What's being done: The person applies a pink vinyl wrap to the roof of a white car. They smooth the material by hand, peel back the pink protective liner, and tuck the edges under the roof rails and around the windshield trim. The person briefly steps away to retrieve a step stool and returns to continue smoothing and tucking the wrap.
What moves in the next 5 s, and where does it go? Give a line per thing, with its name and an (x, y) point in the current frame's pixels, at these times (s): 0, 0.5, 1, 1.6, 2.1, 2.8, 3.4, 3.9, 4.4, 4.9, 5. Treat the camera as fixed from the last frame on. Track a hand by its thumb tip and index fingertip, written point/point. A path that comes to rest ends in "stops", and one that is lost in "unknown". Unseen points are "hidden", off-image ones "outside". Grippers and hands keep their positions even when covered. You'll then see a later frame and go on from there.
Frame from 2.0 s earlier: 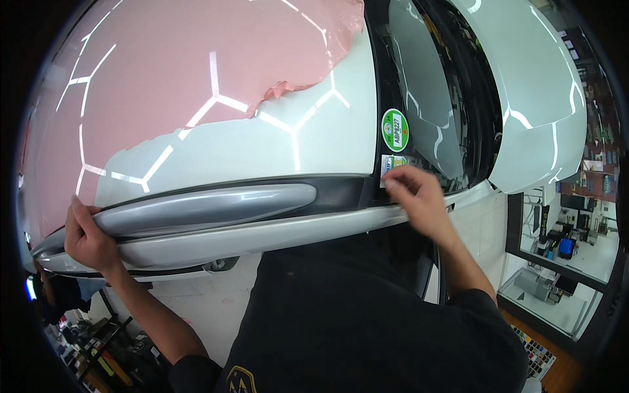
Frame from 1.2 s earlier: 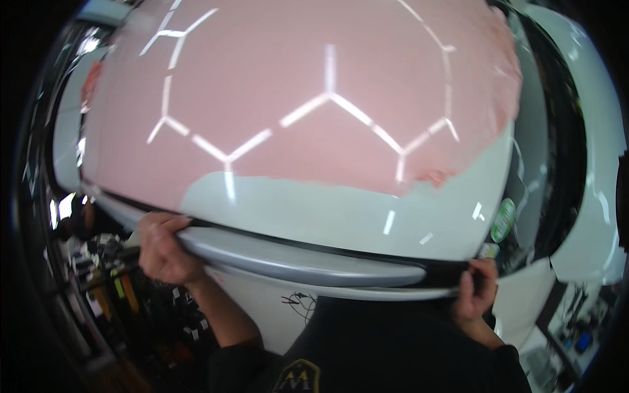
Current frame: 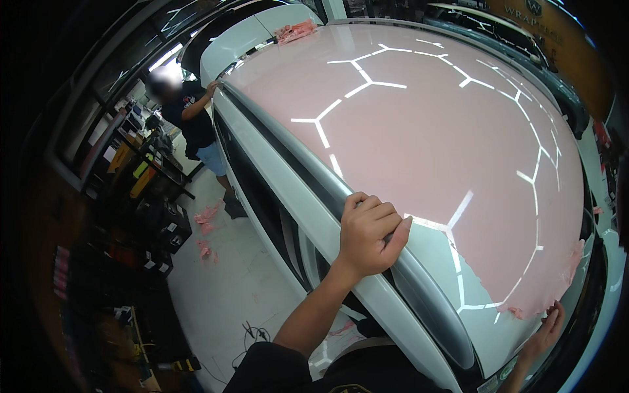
pink vinyl wrap film: (437, 138) (437, 138) (443, 131) (461, 140) (478, 146) (478, 146) (465, 140) (448, 136) (443, 132) (452, 147) (459, 148)
left hand: (402, 222)/(397, 230) (405, 216)/(394, 229) (410, 215)/(397, 229) (405, 216)/(395, 228) (437, 173)/(416, 170) (339, 206)/(346, 192) (369, 180)/(357, 191) (382, 197)/(371, 199) (375, 215)/(366, 214) (353, 201)/(343, 202) (358, 199)/(348, 201)
right hand: (556, 312)/(555, 302) (554, 302)/(554, 294) (553, 302)/(552, 296) (552, 303)/(551, 299) (597, 242)/(602, 235) (327, 264)/(333, 252) (561, 230)/(567, 243) (571, 245)/(575, 255) (570, 249)/(572, 267) (575, 229)/(568, 256) (569, 239)/(566, 264)

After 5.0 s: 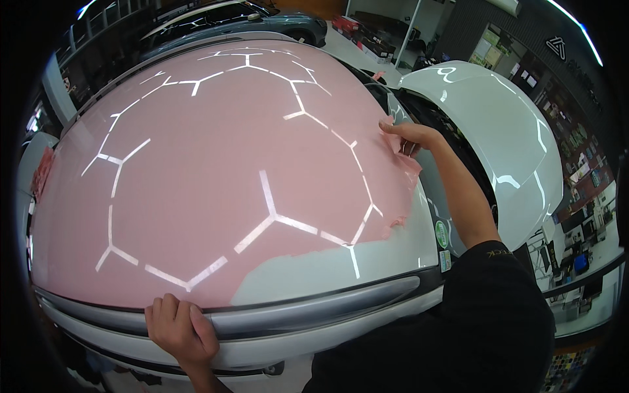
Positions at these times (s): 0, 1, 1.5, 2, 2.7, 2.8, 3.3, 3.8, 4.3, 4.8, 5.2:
pink vinyl wrap film: (224, 157) (211, 139) (221, 150) stops
left hand: (195, 310)/(192, 317) (194, 289)/(194, 294) (190, 282)/(192, 300) (198, 262)/(197, 272) (211, 246)/(208, 245) (219, 248)/(216, 253) (199, 285)/(205, 298) (183, 299)/(191, 307) (181, 300)/(191, 309) (184, 303)/(192, 312) (187, 291)/(193, 302)
right hand: (381, 126)/(394, 140) (389, 135)/(390, 136) (395, 152)/(399, 131) (323, 250)/(308, 243) (284, 254)/(272, 235) (290, 267)/(278, 248) (290, 306)/(274, 287) (284, 327)/(265, 301) (284, 324)/(268, 304) (283, 323)/(270, 305) (327, 300)/(298, 310)

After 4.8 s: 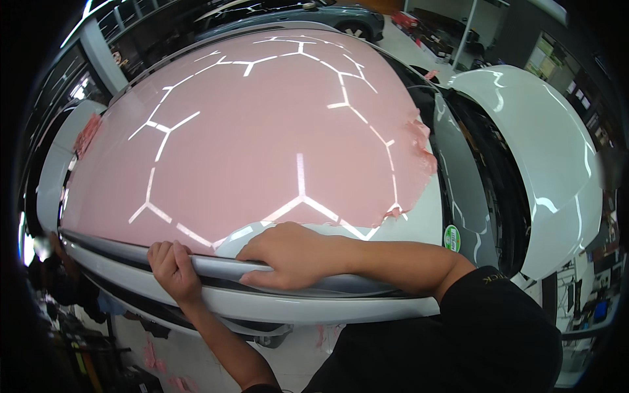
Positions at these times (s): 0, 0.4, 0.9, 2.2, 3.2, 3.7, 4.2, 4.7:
left hand: (178, 245)/(185, 256) (183, 235)/(188, 248) (179, 236)/(186, 248) (170, 227)/(176, 233) (181, 234)/(187, 244) (188, 234)/(190, 246) (189, 236)/(190, 251) (184, 242)/(187, 256)
right hand: (249, 280)/(249, 265) (284, 266)/(252, 265) (423, 324)/(415, 316) (403, 289)/(404, 283) (419, 317)/(419, 309) (428, 305)/(420, 298) (434, 305)/(431, 302) (425, 303)/(425, 299)

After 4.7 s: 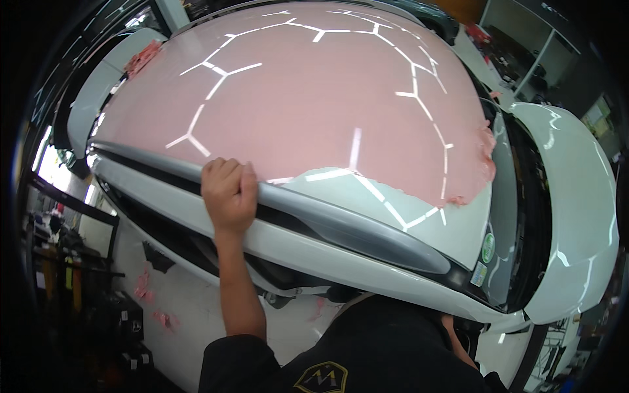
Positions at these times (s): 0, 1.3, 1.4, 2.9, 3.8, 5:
pink vinyl wrap film: (314, 98) (314, 98) (314, 98) (314, 98) (314, 98) (331, 106)
slim utility knife: hidden (496, 290) (477, 303) (340, 35) (475, 113) (491, 119)
left hand: (244, 169)/(241, 184) (251, 175)/(249, 186) (250, 176)/(248, 187) (254, 197)/(249, 204) (215, 183)/(212, 201) (478, 130)/(475, 130)
right hand: (434, 306)/(435, 303) (494, 303)/(481, 307) (483, 308)/(470, 312) (352, 33)/(354, 32) (487, 119)/(486, 116) (504, 122)/(503, 121)

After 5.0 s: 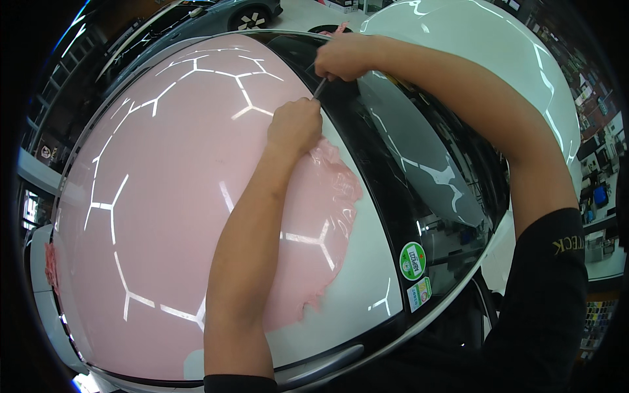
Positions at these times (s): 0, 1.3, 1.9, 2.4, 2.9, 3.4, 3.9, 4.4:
pink vinyl wrap film: (192, 182) (181, 191) (175, 204) (159, 212) (163, 206) (172, 200) (170, 208) (175, 225)
left hand: (312, 116)/(310, 115) (302, 96)/(295, 101) (276, 87)/(271, 95) (285, 88)/(279, 94) (289, 87)/(286, 97) (276, 90)/(272, 101) (285, 89)/(283, 95) (291, 88)/(288, 94)
right hand: (339, 76)/(337, 75) (446, 348)/(448, 345) (408, 339)/(409, 327) (404, 309)/(401, 307) (402, 308)/(402, 305) (378, 299)/(379, 295) (404, 315)/(405, 310) (414, 321)/(415, 316)

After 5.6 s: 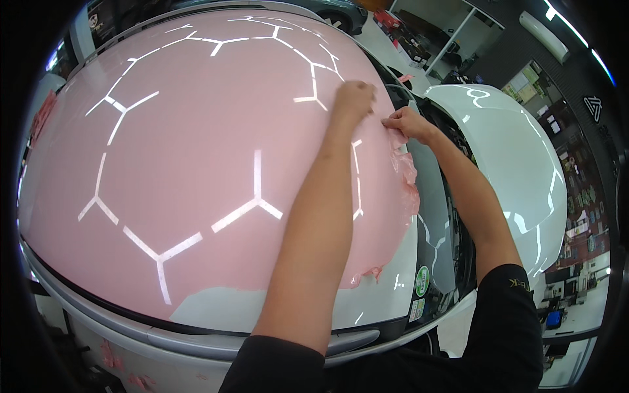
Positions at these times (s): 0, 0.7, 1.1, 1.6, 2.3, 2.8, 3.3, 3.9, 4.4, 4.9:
pink vinyl wrap film: (221, 142) (247, 145) (250, 154) (231, 150) (229, 157) (244, 151) (231, 148) (210, 147) (211, 151) (225, 148)
left hand: (374, 87)/(375, 96) (374, 123)/(373, 117) (379, 130)/(380, 120) (386, 141)/(393, 121) (394, 147)/(398, 144) (351, 109)/(350, 103) (345, 113)/(348, 112) (365, 121)/(365, 118) (368, 127)/(368, 128) (316, 93)/(316, 82)
right hand: (383, 122)/(393, 131) (388, 121)/(387, 130) (400, 109)/(399, 118) (354, 117)/(371, 116) (367, 113)/(379, 110) (363, 113)/(372, 114) (369, 124)/(378, 123) (323, 97)/(343, 98) (330, 93)/(351, 93) (330, 94)/(341, 94)

